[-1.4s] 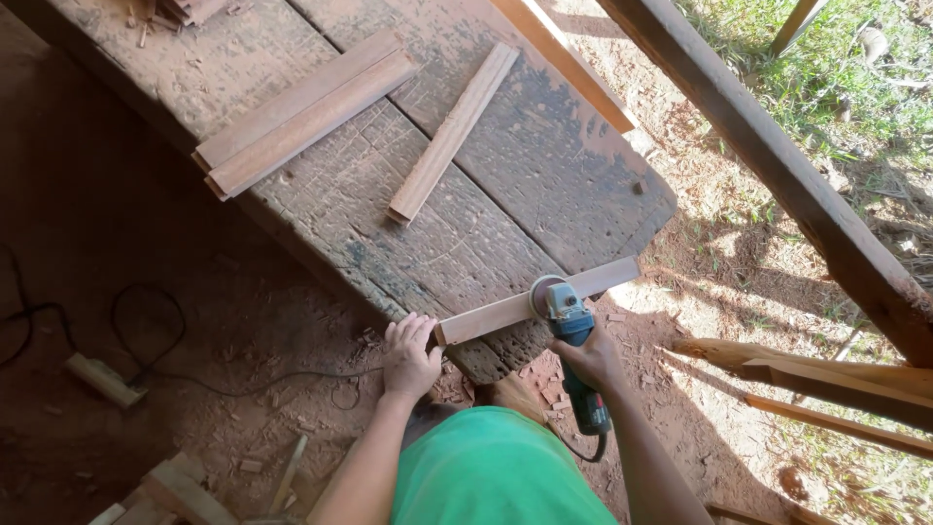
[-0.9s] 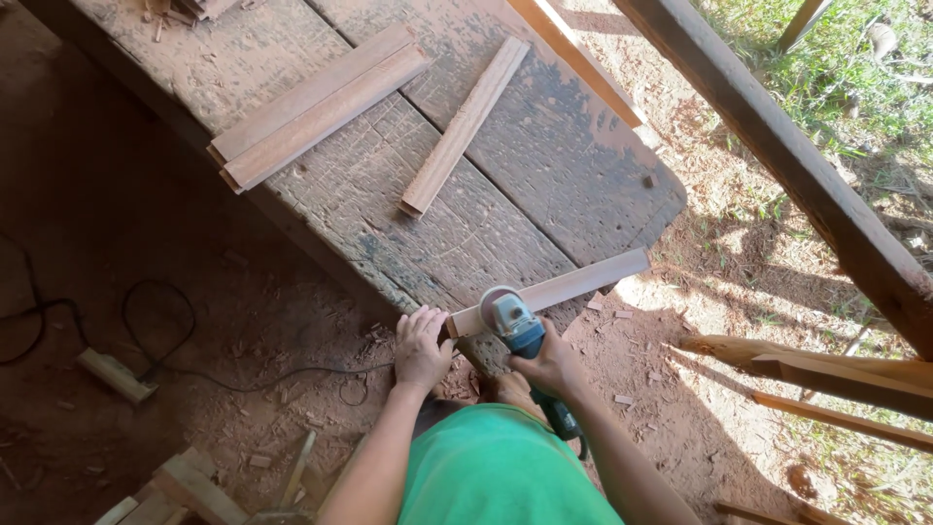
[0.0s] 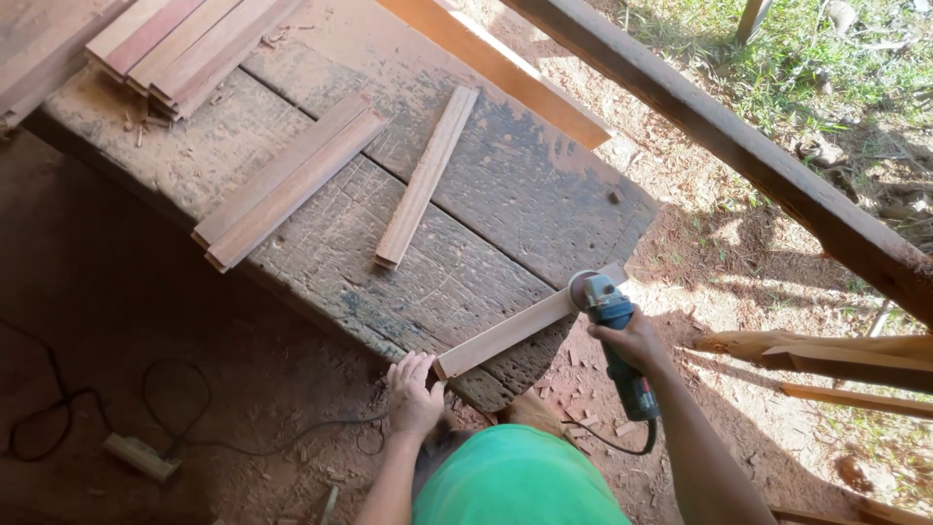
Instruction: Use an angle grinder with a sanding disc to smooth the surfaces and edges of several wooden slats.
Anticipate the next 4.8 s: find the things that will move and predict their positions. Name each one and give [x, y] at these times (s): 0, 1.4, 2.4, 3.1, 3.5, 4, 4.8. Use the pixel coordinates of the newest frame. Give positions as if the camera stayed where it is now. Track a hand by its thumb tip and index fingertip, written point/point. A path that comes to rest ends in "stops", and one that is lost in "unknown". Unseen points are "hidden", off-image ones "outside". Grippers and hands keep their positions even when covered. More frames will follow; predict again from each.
blue corded angle grinder: [615, 330] [532, 375] [620, 333] [703, 333] [676, 390] [698, 416] [645, 346]
pinkish wooden slat: [532, 319] [540, 316] [535, 322] [516, 328] [501, 335] [486, 290] [501, 307]
left hand: [440, 382]/[431, 356] [448, 385]/[441, 354] [447, 386]/[437, 360] [420, 389]/[414, 364] [509, 355]/[494, 318] [494, 293]/[494, 290] [436, 360]/[431, 326]
right hand: [590, 331]/[607, 313] [509, 389]/[529, 350] [597, 335]/[617, 314] [683, 317]/[704, 313] [658, 372]/[671, 370] [682, 398]/[696, 414] [619, 343]/[638, 322]

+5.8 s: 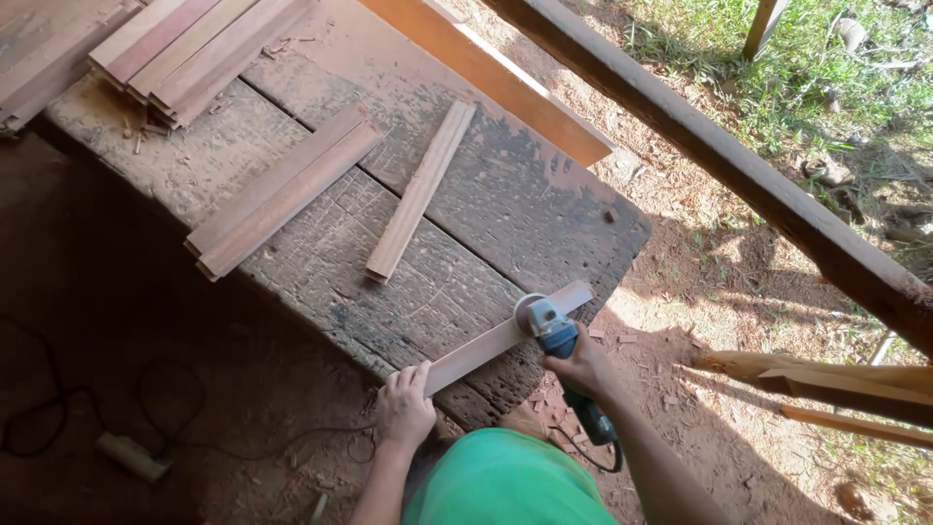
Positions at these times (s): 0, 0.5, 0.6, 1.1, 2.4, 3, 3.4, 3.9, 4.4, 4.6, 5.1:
blue corded angle grinder: [564, 354] [542, 367] [566, 356] [625, 336] [511, 364] [479, 377] [471, 381] [462, 388] [527, 354] [559, 338] [506, 372]
pinkish wooden slat: [499, 340] [498, 340] [498, 340] [502, 340] [497, 322] stops
left hand: [424, 396]/[424, 361] [420, 394]/[423, 361] [420, 394]/[423, 361] [420, 395]/[422, 361] [416, 390]/[408, 359] stops
right hand: [541, 366]/[557, 329] [522, 380]/[532, 343] [542, 367]/[556, 337] [600, 331]/[621, 315] [474, 379]/[502, 342] [441, 394]/[471, 349] [436, 402]/[464, 356] [429, 407]/[455, 359] [490, 361]/[517, 340] [518, 335]/[551, 326] [464, 383]/[498, 356]

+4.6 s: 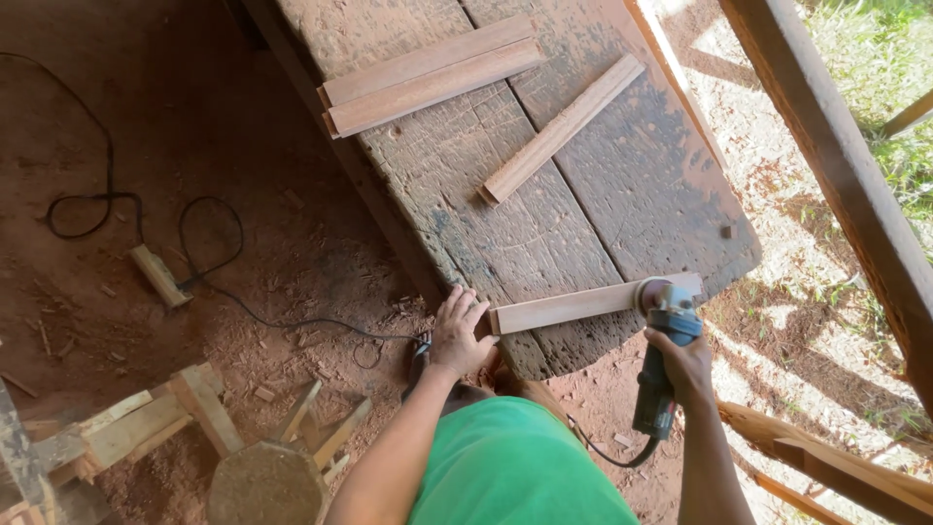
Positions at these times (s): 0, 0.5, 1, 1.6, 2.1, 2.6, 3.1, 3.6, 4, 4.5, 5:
blue corded angle grinder: [668, 346] [603, 358] [558, 359] [607, 358] [683, 347] [737, 348] [723, 407] [706, 411] [710, 402] [680, 395] [650, 380]
pinkish wooden slat: [596, 302] [602, 298] [604, 295] [603, 303] [610, 305] [609, 308] [611, 310] [619, 290] [610, 286] [580, 287] [574, 290]
left hand: [493, 339]/[489, 305] [494, 337]/[491, 306] [496, 335]/[493, 304] [501, 337]/[498, 307] [506, 339]/[502, 310] [506, 341]/[502, 312] [526, 345]/[522, 312] [531, 335]/[521, 295] [507, 316]/[510, 291] [491, 305]/[463, 278] [483, 304]/[477, 286]
right hand: [629, 326]/[657, 330] [560, 352]/[594, 339] [522, 362]/[555, 327] [575, 354]/[603, 325] [660, 344]/[683, 323] [718, 337]/[738, 329] [712, 386]/[726, 388] [694, 393]/[710, 392] [695, 383]/[713, 382] [663, 381]/[686, 377] [625, 368]/[651, 353]

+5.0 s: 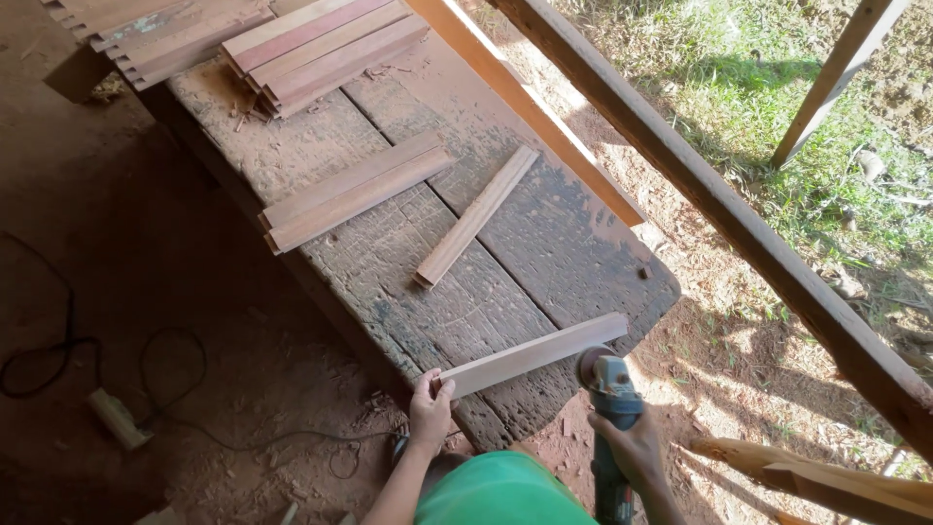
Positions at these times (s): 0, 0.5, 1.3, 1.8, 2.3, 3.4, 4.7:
blue corded angle grinder: [615, 429] [538, 400] [501, 403] [588, 382] [685, 393] [518, 418] [655, 364]
left hand: [450, 385]/[442, 369] [452, 397]/[445, 370] [447, 397]/[439, 372] [444, 399]/[428, 374] [440, 395]/[423, 367] [450, 369]/[454, 366] [443, 367]/[441, 366]
right hand: [588, 420]/[612, 402] [516, 414]/[528, 381] [479, 422]/[490, 376] [544, 386]/[571, 365] [665, 377]/[680, 373] [496, 434]/[505, 392] [615, 358]/[642, 350]

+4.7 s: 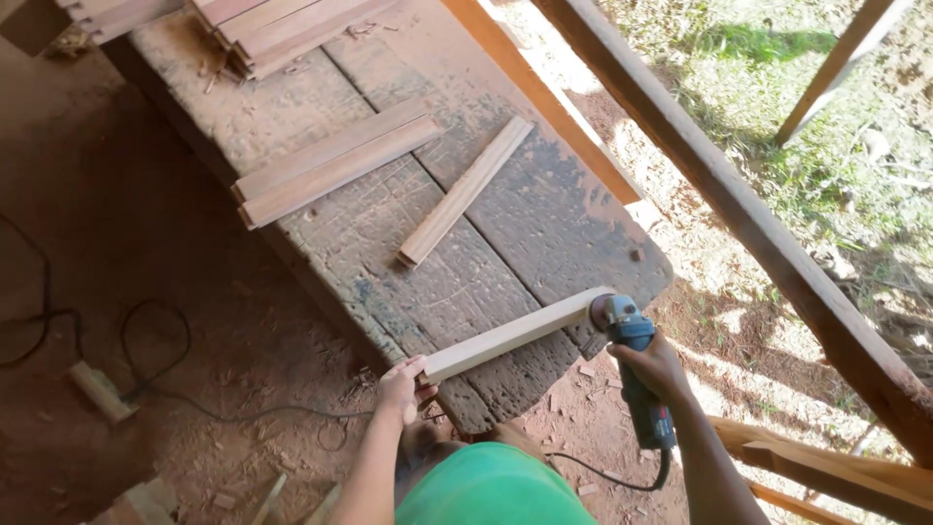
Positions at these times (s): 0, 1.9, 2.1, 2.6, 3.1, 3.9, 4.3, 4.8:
blue corded angle grinder: [636, 356] [707, 500] [716, 498] [694, 445] [702, 390] [613, 397] [565, 413] [659, 389]
pinkish wooden slat: [510, 335] [496, 268] stops
tan wooden slat: [466, 191] [517, 192] [558, 251] [568, 350] stops
left hand: [423, 358]/[421, 356] [507, 245]/[496, 250] [520, 329]/[516, 319] [492, 389]/[490, 363] [483, 393]/[489, 364] [480, 390]/[489, 366] stops
right hand: [596, 350]/[623, 341] [685, 493]/[689, 495] [704, 480]/[708, 488] [678, 431]/[696, 422] [684, 368]/[704, 361] [589, 401]/[608, 372] [558, 420]/[579, 377] [636, 380]/[658, 358]

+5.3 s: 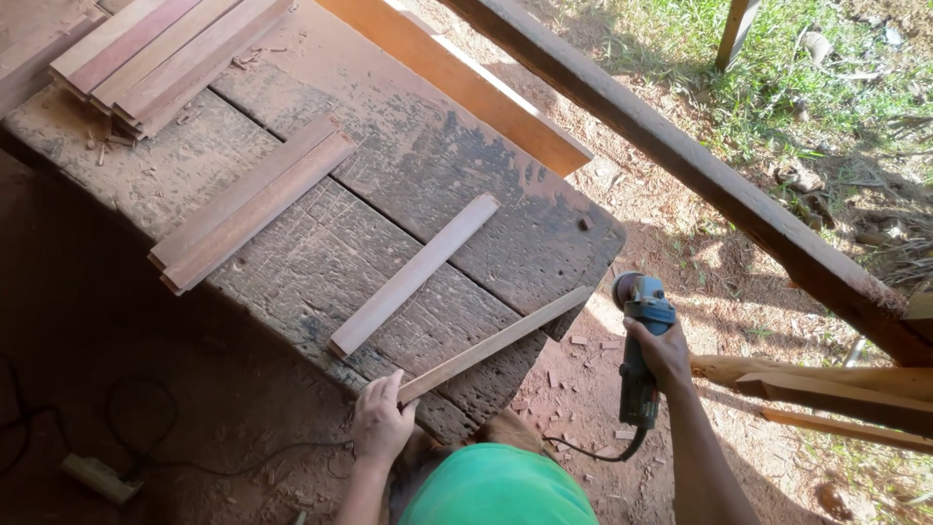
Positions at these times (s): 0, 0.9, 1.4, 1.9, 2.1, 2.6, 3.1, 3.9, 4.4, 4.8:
blue corded angle grinder: [644, 338] [569, 364] [504, 392] [458, 409] [446, 416] [479, 404] [435, 420] [486, 399] [466, 412] [440, 426]
tan wooden slat: [493, 346] [495, 340] [485, 341] [481, 337] [480, 339] [478, 339] [475, 335] [481, 336] [482, 332] [491, 332]
right hand: [624, 325]/[647, 314] [529, 362]/[563, 340] [463, 401]/[502, 364] [419, 424]/[452, 375] [408, 431]/[439, 381] [439, 414]/[475, 388] [399, 442]/[433, 390] [444, 410]/[482, 384] [422, 427]/[460, 389] [405, 443]/[434, 387]

